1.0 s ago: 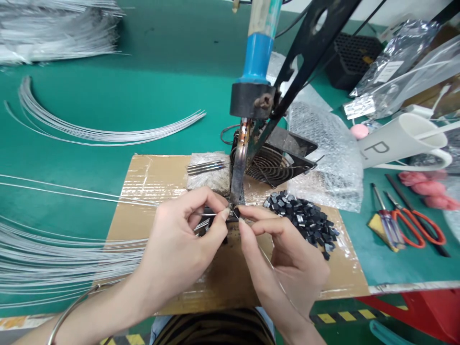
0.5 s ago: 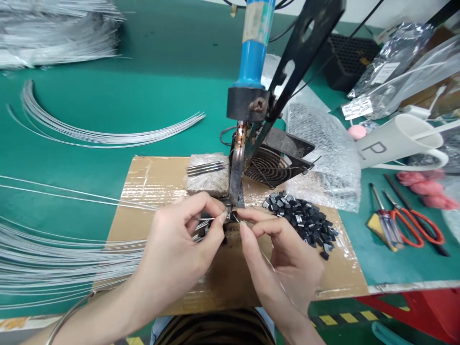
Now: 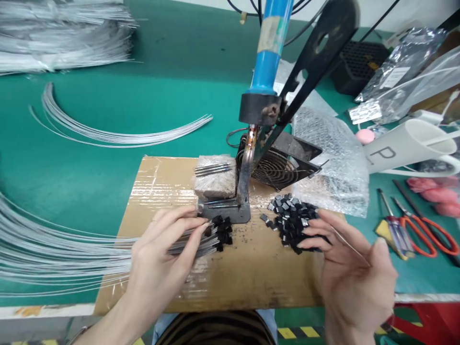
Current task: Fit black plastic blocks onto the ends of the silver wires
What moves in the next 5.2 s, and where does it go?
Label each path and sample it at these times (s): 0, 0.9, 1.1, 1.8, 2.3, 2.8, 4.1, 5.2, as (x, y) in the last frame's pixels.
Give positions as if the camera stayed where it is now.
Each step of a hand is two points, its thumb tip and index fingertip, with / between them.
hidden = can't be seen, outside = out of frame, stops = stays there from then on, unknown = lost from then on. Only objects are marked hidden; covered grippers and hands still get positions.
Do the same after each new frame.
bare silver wire pair: hidden (113, 135) (91, 137) (112, 205) (102, 220) (105, 210) (127, 220) (126, 218)
thin solder wire: (349, 245) hidden hidden (274, 269) (268, 266) (266, 257) (269, 258) (271, 257)
left hand: (199, 227)/(206, 227) (173, 118)/(169, 119) (156, 112)/(155, 118) (186, 247)/(173, 254) (189, 249)/(179, 257) (227, 247)/(228, 263) (227, 237)/(222, 254) (226, 239)/(223, 252)
right hand: (382, 237)/(322, 217) (360, 241)/(323, 234) (360, 240)/(324, 233) (234, 249)/(236, 266) (230, 248)/(236, 267) (243, 244)/(242, 263) (236, 240)/(230, 241) (240, 240)/(233, 247)

